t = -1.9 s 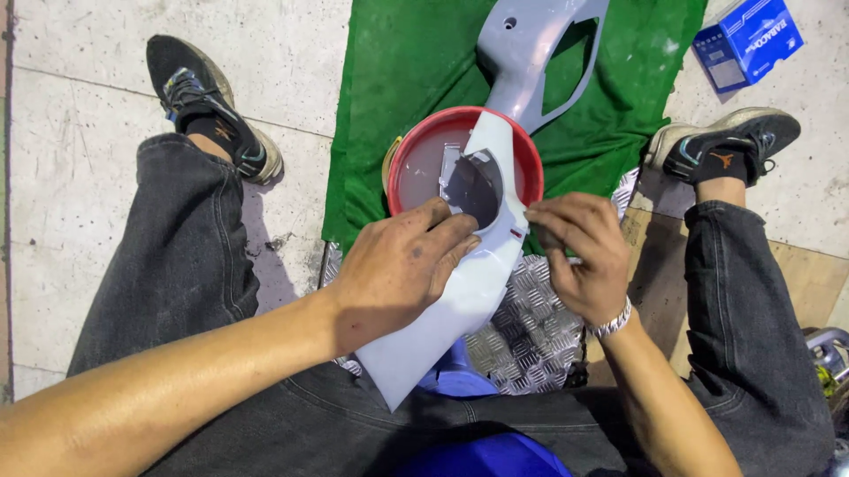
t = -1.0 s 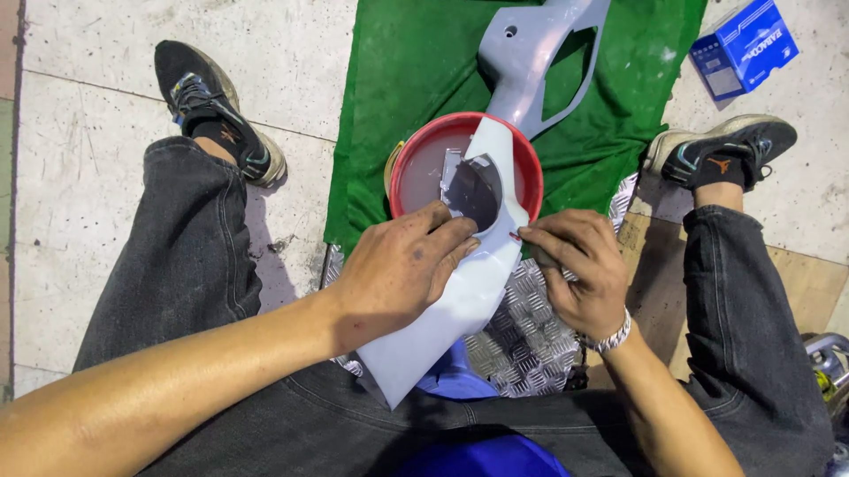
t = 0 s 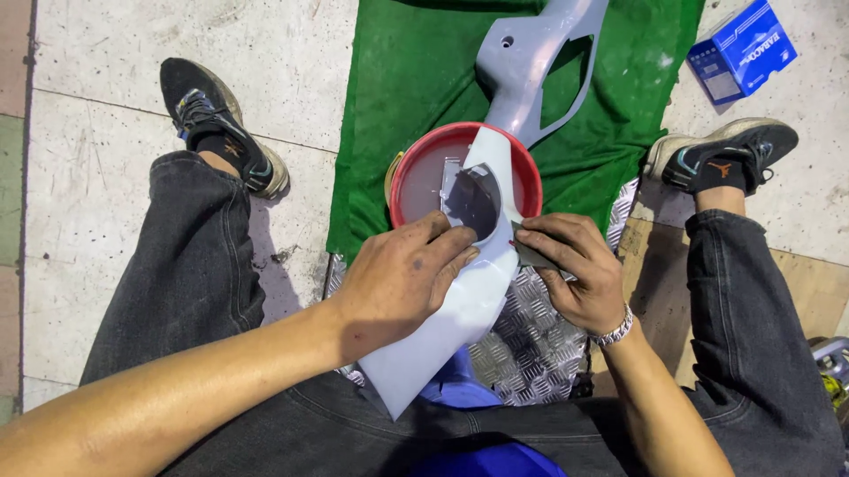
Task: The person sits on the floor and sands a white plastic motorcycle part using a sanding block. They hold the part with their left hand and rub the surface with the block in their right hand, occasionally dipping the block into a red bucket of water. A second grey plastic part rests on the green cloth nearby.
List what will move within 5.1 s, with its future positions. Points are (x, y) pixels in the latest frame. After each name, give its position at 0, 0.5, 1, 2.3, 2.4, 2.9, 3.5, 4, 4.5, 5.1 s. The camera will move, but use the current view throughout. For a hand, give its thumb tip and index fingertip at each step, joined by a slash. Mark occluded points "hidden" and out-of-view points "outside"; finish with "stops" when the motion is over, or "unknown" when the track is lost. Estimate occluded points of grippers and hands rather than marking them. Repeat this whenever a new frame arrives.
left hand: (472, 250)/(474, 240) (473, 251)/(473, 241) (470, 249)/(474, 239) (474, 251)/(474, 242) (471, 259)/(473, 251) (463, 263)/(470, 254) stops
right hand: (531, 263)/(517, 235) (532, 263)/(517, 241) (529, 245)/(527, 225) (537, 235)/(526, 226) (531, 250)/(520, 241) (529, 263)/(523, 245) (534, 258)/(525, 244) (528, 266)/(520, 254) (533, 268)/(520, 255) (535, 270)/(521, 253)

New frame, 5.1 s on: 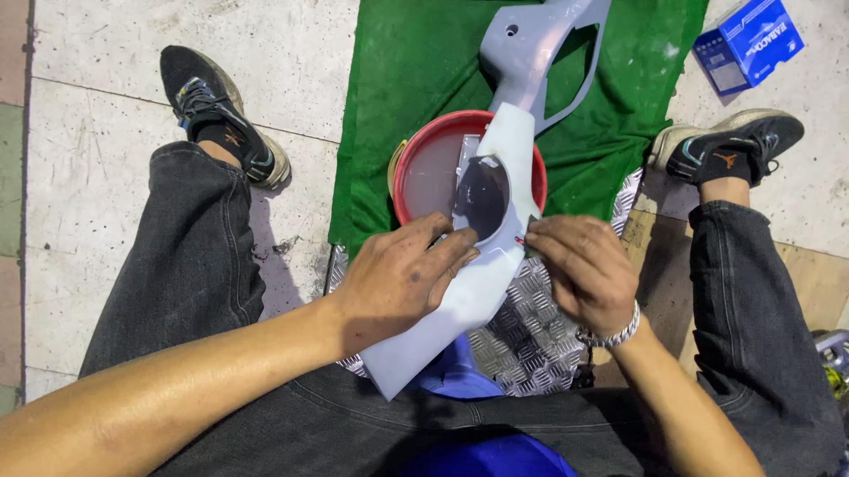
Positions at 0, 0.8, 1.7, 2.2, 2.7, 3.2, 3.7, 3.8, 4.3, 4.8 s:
right hand: (540, 259)/(527, 241) (545, 257)/(528, 243) (549, 250)/(531, 230) (557, 244)/(543, 220) (553, 247)/(535, 231) (545, 266)/(522, 249) (538, 279)/(518, 257) (550, 253)/(534, 229) (545, 258)/(531, 238) (550, 253)/(532, 233)

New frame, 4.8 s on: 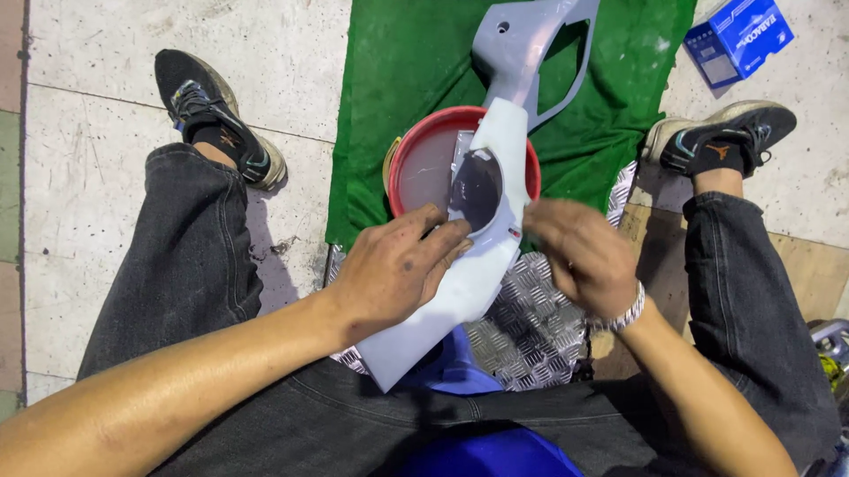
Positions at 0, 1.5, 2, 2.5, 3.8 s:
white plastic motorcycle part: (478, 256) (477, 250) (478, 255) (486, 219) (496, 217)
small dark sanding block: (531, 224) hidden (587, 199) (507, 202) (515, 210)
left hand: (462, 242)/(468, 233) (463, 239)/(471, 230) (465, 241)/(468, 233) (477, 211)/(477, 198) (480, 212)/(482, 201)
right hand: (542, 243)/(525, 223) (430, 233)/(418, 194) (604, 210)/(611, 199) (522, 239)/(497, 210) (523, 255)/(504, 230)

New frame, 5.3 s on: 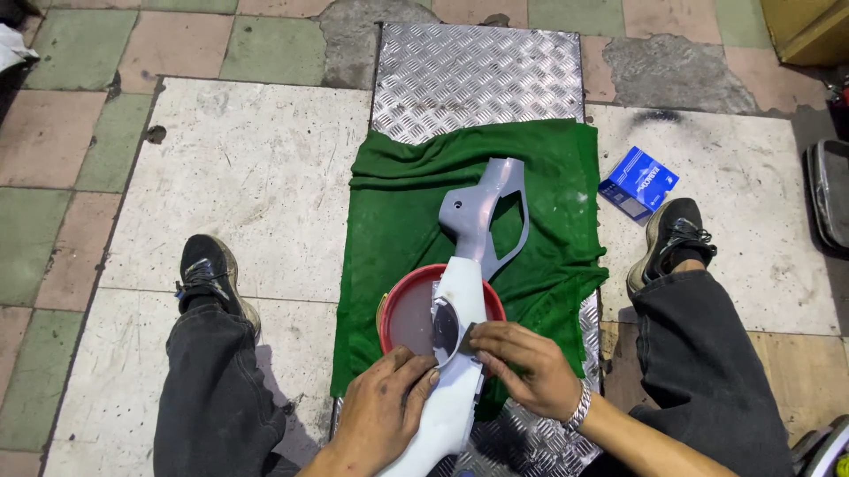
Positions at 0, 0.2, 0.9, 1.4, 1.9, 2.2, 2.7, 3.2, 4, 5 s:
small dark sanding block: (471, 339) (453, 383) (455, 368) (463, 346) (456, 366) (455, 369) (464, 337) (459, 359) (452, 377) (469, 328)
right hand: (478, 359)/(469, 342) (464, 416)/(449, 391) (468, 392)/(456, 373) (477, 366)/(466, 352) (470, 386)/(456, 376) (468, 389)/(455, 373) (472, 362)/(464, 344) (474, 379)/(469, 377) (466, 396)/(452, 378) (478, 354)/(469, 338)

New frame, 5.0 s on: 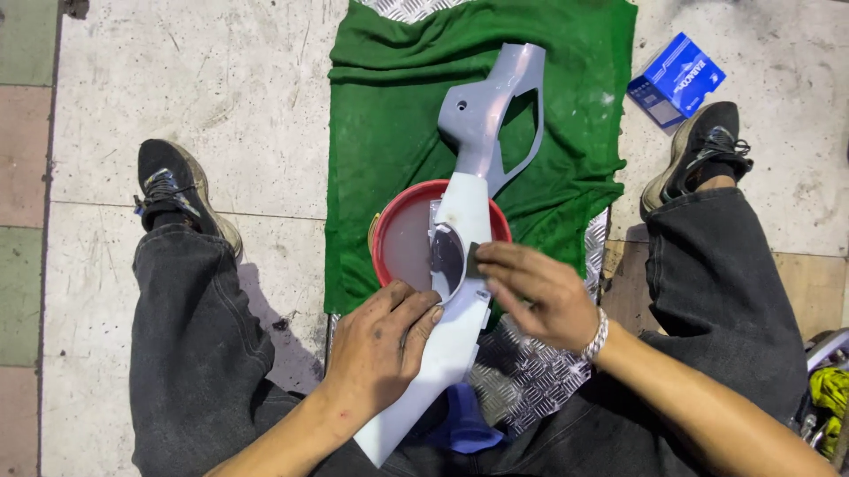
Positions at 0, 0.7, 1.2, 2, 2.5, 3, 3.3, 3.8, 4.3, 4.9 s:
small dark sanding block: (478, 260) (483, 258) (470, 295) (472, 280) (475, 277) (464, 297) (462, 300) (476, 253) (462, 298) (462, 300)
right hand: (488, 290)/(477, 272) (496, 281)/(481, 261) (487, 321)/(470, 304) (493, 308)/(474, 291) (492, 296)/(478, 289) (479, 328)/(463, 306) (483, 331)/(463, 309) (493, 276)/(477, 262) (480, 325)/(464, 309) (481, 329)/(464, 305)

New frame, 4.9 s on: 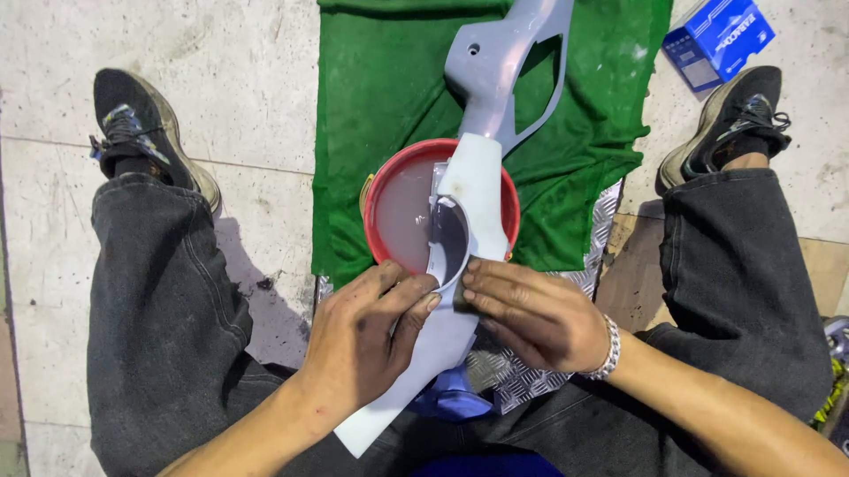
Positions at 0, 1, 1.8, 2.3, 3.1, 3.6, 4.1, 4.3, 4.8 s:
small dark sanding block: (464, 289) (485, 241) (469, 282) (483, 249) (483, 253) (470, 287) (485, 246) (478, 265) (471, 290)
right hand: (483, 322)/(467, 295) (499, 268)/(482, 254) (486, 314)/(466, 294) (501, 275)/(485, 258) (502, 274)/(484, 267) (490, 323)/(466, 296) (505, 271)/(486, 254) (508, 300)/(487, 284) (489, 327)/(467, 302)

